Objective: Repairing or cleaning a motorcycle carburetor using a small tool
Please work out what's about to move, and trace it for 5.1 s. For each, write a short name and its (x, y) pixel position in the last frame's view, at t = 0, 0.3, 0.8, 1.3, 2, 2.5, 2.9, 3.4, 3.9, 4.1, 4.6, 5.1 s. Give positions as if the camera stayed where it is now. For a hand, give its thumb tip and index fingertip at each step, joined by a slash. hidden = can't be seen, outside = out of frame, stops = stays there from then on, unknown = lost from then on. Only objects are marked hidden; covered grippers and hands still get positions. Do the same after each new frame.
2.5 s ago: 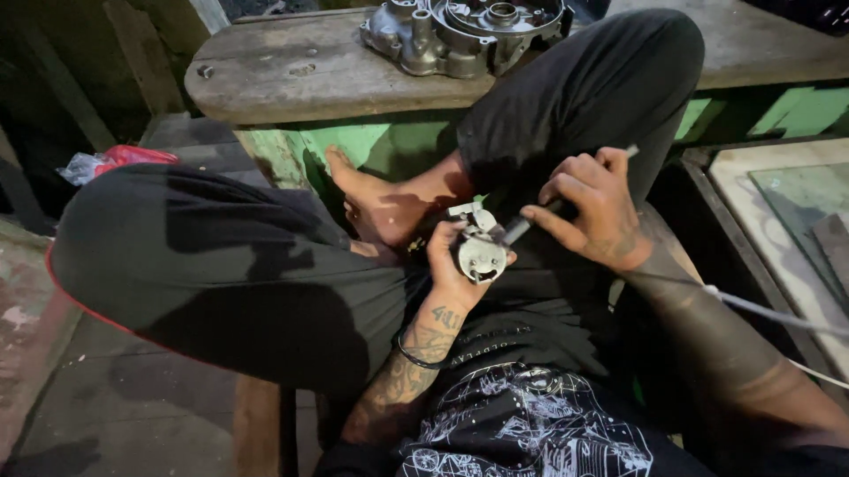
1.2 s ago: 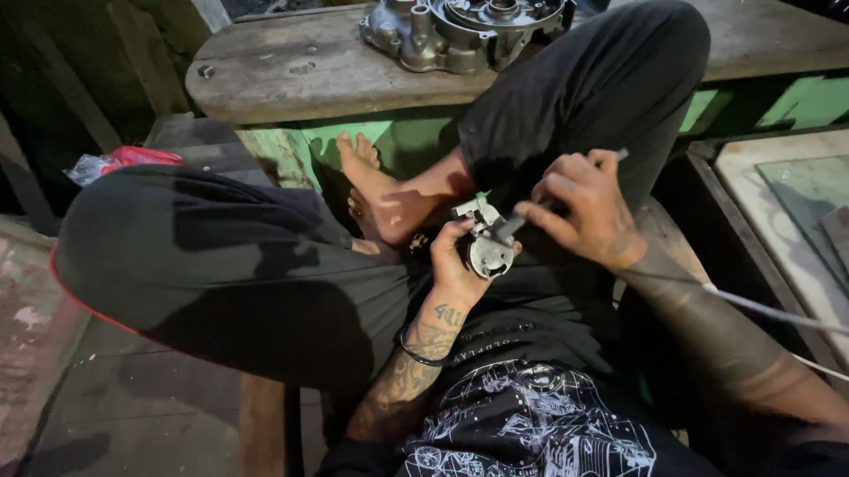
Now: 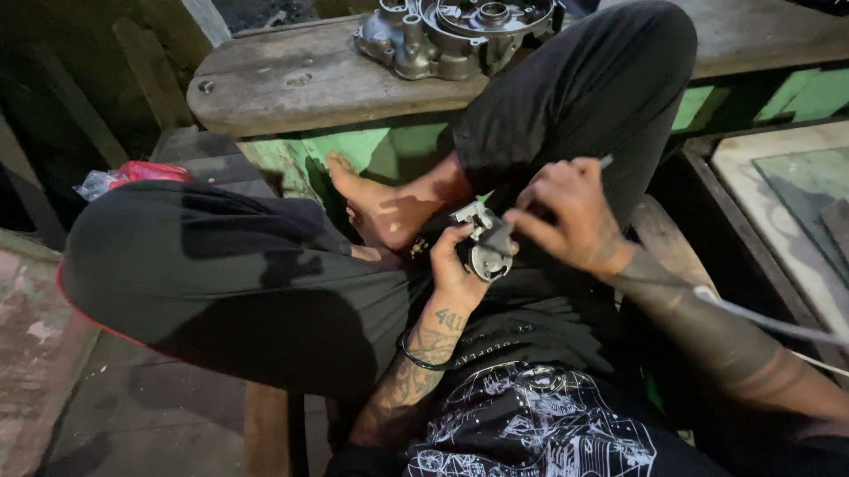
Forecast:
long gray metal file: (540, 208) (543, 201) (540, 210) (531, 225) (528, 231) (543, 207) (547, 206) (525, 237) (534, 219) (532, 225) (522, 234) (541, 201)
right hand: (503, 224)/(523, 212) (509, 217)/(527, 204) (503, 231)/(520, 213) (498, 247)/(515, 231) (495, 252)/(511, 238) (507, 234)/(527, 217) (508, 225)/(527, 211) (491, 255)/(508, 241) (502, 235)/(519, 220) (500, 241)/(518, 225) (489, 247)/(510, 233) (508, 215)/(529, 207)

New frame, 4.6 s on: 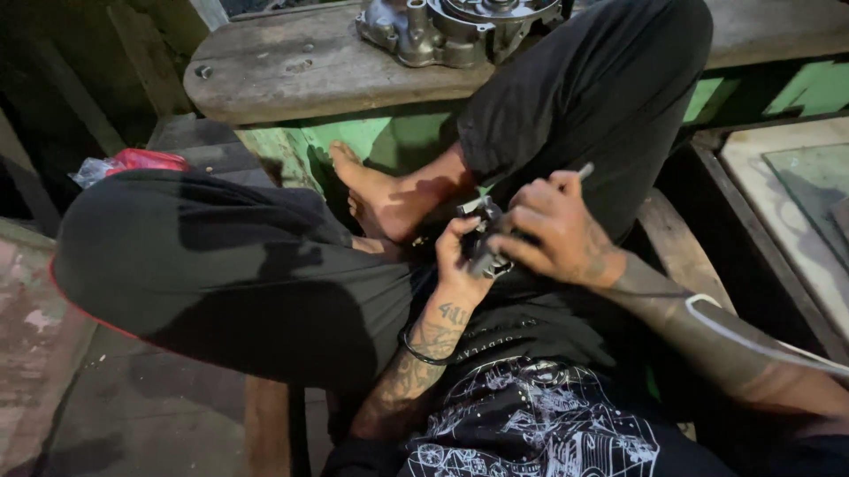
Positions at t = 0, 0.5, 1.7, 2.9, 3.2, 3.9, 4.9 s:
long gray metal file: (527, 225) (546, 192) (543, 203) (538, 208) (536, 221) (537, 218) (536, 232)
left hand: (475, 220)/(481, 215) (474, 219)/(481, 210) (465, 217)/(475, 212) (463, 217)/(472, 214) (463, 213)/(471, 211) stops
right hand: (493, 239)/(514, 225) (512, 206)/(534, 198) (509, 210)/(532, 202) (507, 224)/(524, 213) (499, 242)/(517, 229) (502, 240)/(517, 226) (493, 254)/(515, 241)

